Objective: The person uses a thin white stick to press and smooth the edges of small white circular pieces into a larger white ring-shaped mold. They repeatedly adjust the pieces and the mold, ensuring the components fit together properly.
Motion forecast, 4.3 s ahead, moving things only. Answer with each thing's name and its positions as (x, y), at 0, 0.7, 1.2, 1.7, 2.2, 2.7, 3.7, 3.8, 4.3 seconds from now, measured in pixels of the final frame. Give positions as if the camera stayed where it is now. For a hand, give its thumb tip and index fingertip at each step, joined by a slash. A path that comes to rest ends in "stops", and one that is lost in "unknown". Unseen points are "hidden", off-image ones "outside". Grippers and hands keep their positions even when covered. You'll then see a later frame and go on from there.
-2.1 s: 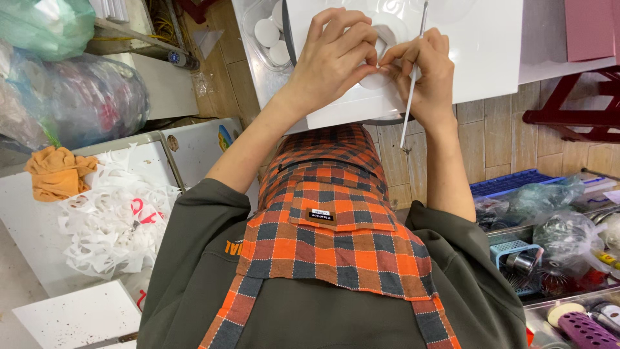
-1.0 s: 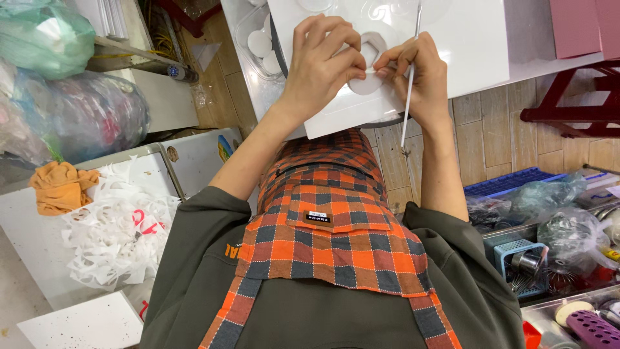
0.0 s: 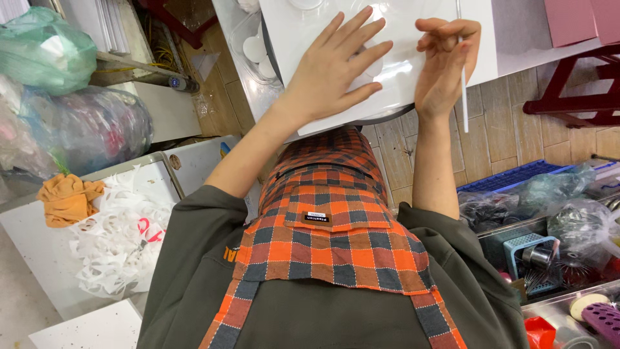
thin white stick brush: (462, 64) (457, 61) (417, 68) (410, 70) (356, 76) (326, 81) (438, 51) (433, 40) (476, 99)
ring mold with white petals: (366, 60) (310, 56) (337, 63) (339, 65) (296, 72) (242, 62) (338, 98) (343, 102) (353, 111)
small white disc: hidden hidden hidden hidden hidden hidden outside (440, 2) (439, 86)
left hand: (372, 83)/(385, 43) (232, 21)/outside (289, 53)/outside (312, 70)/(330, 44) (261, 66)/(285, 51) (236, 82)/(219, 35) (349, 123)/(337, 116) (354, 128)/(342, 121) (359, 135)/(346, 129)
right hand: (472, 43)/(448, 32) (460, 42)/(441, 33) (384, 57)/(408, 54) (376, 50)/(400, 58) (324, 62)/(346, 64) (293, 60)/(303, 60) (410, 37)/(431, 23) (406, 46)/(432, 38) (435, 80)/(465, 88)

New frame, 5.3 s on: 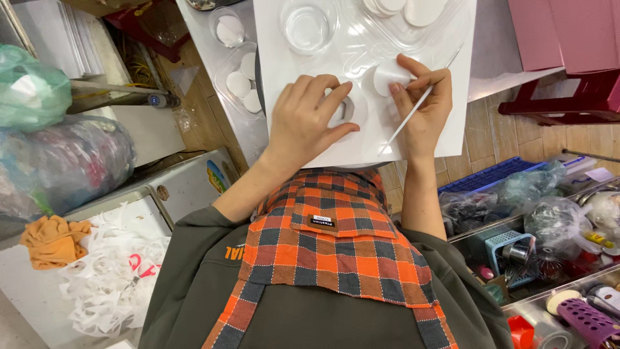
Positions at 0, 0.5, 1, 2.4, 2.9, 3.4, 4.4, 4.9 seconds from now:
thin white stick brush: (420, 100) (417, 95) (426, 88) (434, 78) (433, 79) (432, 83) (433, 91) (439, 99)
ring mold with white petals: (339, 107) (332, 108) (332, 108) (301, 81) (315, 95) (333, 97) (332, 88) (333, 76)
small white disc: (391, 79) (390, 75) (394, 71) (404, 60) (406, 60) (405, 63) (406, 69) (403, 61)
left hand: (353, 126)/(348, 87) (311, 74)/(277, 24) (324, 48)/outside (241, 61)/(316, 18) (266, 67)/(330, 53) (312, 111)/(338, 86) (332, 113)/(355, 69) (330, 102)/(335, 85)
right hand: (394, 83)/(417, 85) (389, 80)/(411, 82) (393, 77)/(416, 76) (400, 67)/(422, 58) (403, 65)/(425, 56) (402, 69)/(424, 60) (406, 75)/(422, 70) (433, 69)/(424, 68)

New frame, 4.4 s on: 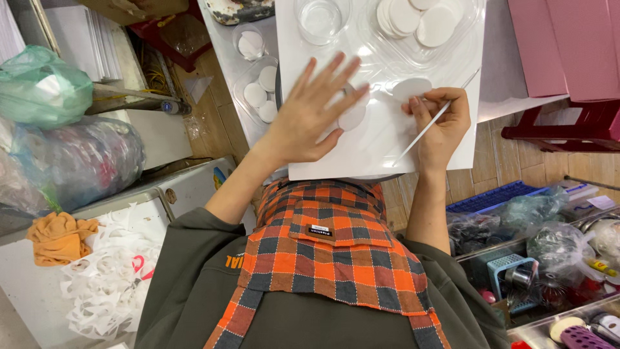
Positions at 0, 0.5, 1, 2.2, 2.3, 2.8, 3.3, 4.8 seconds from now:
thin white stick brush: (438, 114) (444, 122) (443, 121) (438, 116) (436, 117) (438, 112) (449, 119) (473, 42)
ring mold with white petals: (341, 105) (342, 93) (343, 98) (359, 96) (357, 82) (361, 111) (339, 120) (348, 99)
small white disc: (413, 91) (410, 84) (408, 86) (412, 87) (412, 87) (403, 83) (418, 99) (350, 150)
left hand: (339, 129)/(364, 88) (338, 118)/(344, 102) (354, 123)/(334, 119) (327, 95)/(360, 65) (336, 101)/(358, 54) (345, 126)/(370, 82) (329, 158)/(352, 101) (351, 153)/(345, 142)
right hand: (413, 97)/(429, 94) (439, 93)/(430, 92) (436, 91)/(428, 91) (417, 91)/(427, 92) (415, 92)/(426, 91) (412, 94)/(431, 96) (423, 98)/(444, 106) (408, 29)/(399, 31)

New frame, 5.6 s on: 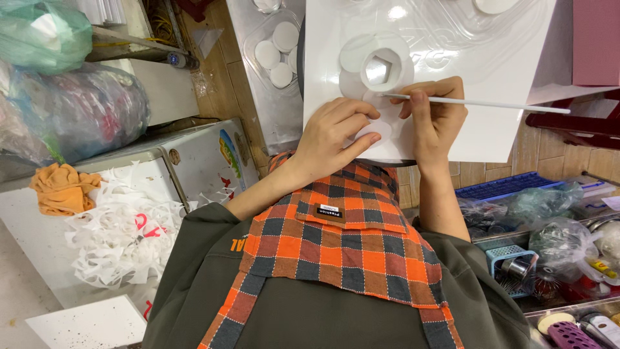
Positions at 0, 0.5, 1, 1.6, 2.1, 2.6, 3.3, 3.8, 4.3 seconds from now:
thin white stick brush: (475, 103) (486, 102) (446, 126) (438, 104) (432, 101) (427, 101) (418, 97) stops
ring mold with white petals: (380, 69) (380, 69) (380, 69) (380, 69) (380, 69) (380, 69) (388, 48) stops
small white disc: (373, 134) (374, 130) (383, 105) (379, 87) (379, 88) (378, 90) (378, 89) (379, 86) (374, 86)
left hand: (377, 138)/(367, 129) (377, 137)/(367, 128) (383, 114)/(359, 107) (368, 73)/(353, 82) (367, 73)/(353, 82) (371, 77)/(363, 71) (379, 80)/(374, 72) (381, 80)/(374, 71) (378, 86)/(371, 73)
right hand: (418, 88)/(423, 91) (428, 82)/(432, 87) (402, 99)/(433, 98) (395, 70)/(428, 74) (390, 66)/(424, 73) (387, 67)/(423, 73) (389, 76)/(405, 73) (394, 74)/(415, 77) (405, 75)/(416, 76)

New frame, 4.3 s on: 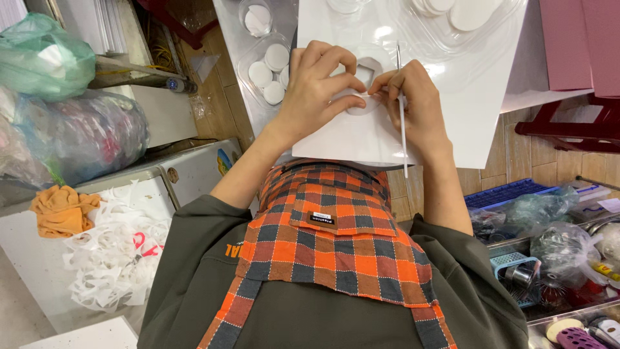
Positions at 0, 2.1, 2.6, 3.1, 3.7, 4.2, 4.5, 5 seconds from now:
thin white stick brush: (402, 110) (497, 86) hidden hidden (446, 95) (459, 97) (436, 125) (399, 118)
small white disc: hidden (443, 44) (360, 125) (363, 130) (364, 137) (365, 136) (366, 123) (357, 110)
left hand: (363, 103)/(355, 91) (354, 96)/(350, 86) (349, 120)/(344, 117) (354, 126)/(347, 124) (355, 134)/(346, 131) (356, 133)/(347, 131) (351, 122)/(345, 122) (344, 101)/(340, 105)
right hand: (387, 93)/(396, 93) (451, 41)/(460, 33) unknown

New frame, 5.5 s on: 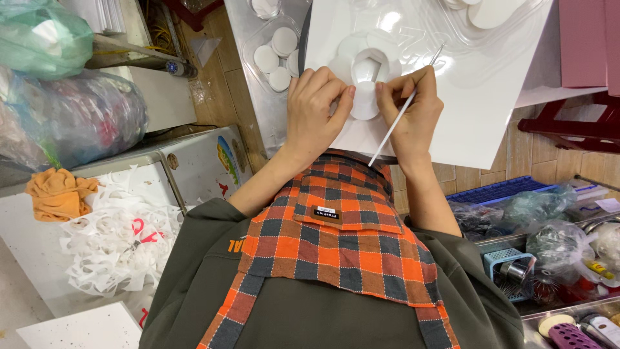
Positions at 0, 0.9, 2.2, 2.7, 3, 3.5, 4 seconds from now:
thin white stick brush: (405, 107) (406, 100) (407, 105) (517, 88) (519, 88) (513, 86) (475, 43)
ring mold with white petals: (368, 67) (369, 65) (377, 75) (381, 75) (371, 72) (371, 72) (357, 65)
glossy white board: (417, 52) (417, 52) (417, 52) (417, 52) (434, 34) (414, 35) (411, 36)
left hand: (353, 91)/(343, 101) (364, 91)/(360, 83) (369, 103)/(363, 93) (363, 93)/(365, 81) (318, 43)/outside (301, 55)/(296, 17) (349, 79)/(342, 62)
right hand: (380, 83)/(405, 94) (374, 88)/(387, 81) (379, 100)/(399, 102) (482, 58)/(509, 46) (507, 66)/(541, 36) (489, 71)/(520, 37) (467, 19)/outside

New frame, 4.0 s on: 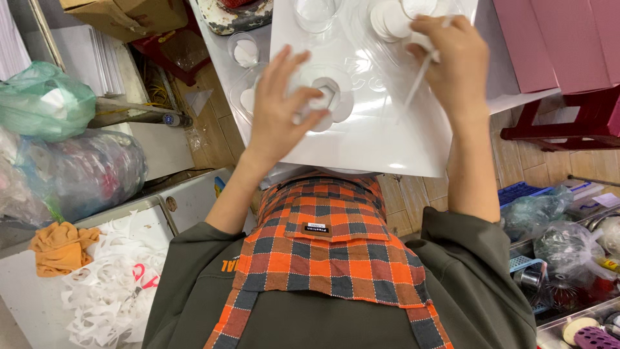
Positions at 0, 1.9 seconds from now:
thin white stick brush: (424, 68) outside
small white disc: (424, 41) (293, 93)
left hand: (322, 108)/(314, 95) (277, 89)/(276, 98)
right hand: (415, 50)/(418, 31) (378, 5)/(374, 5)

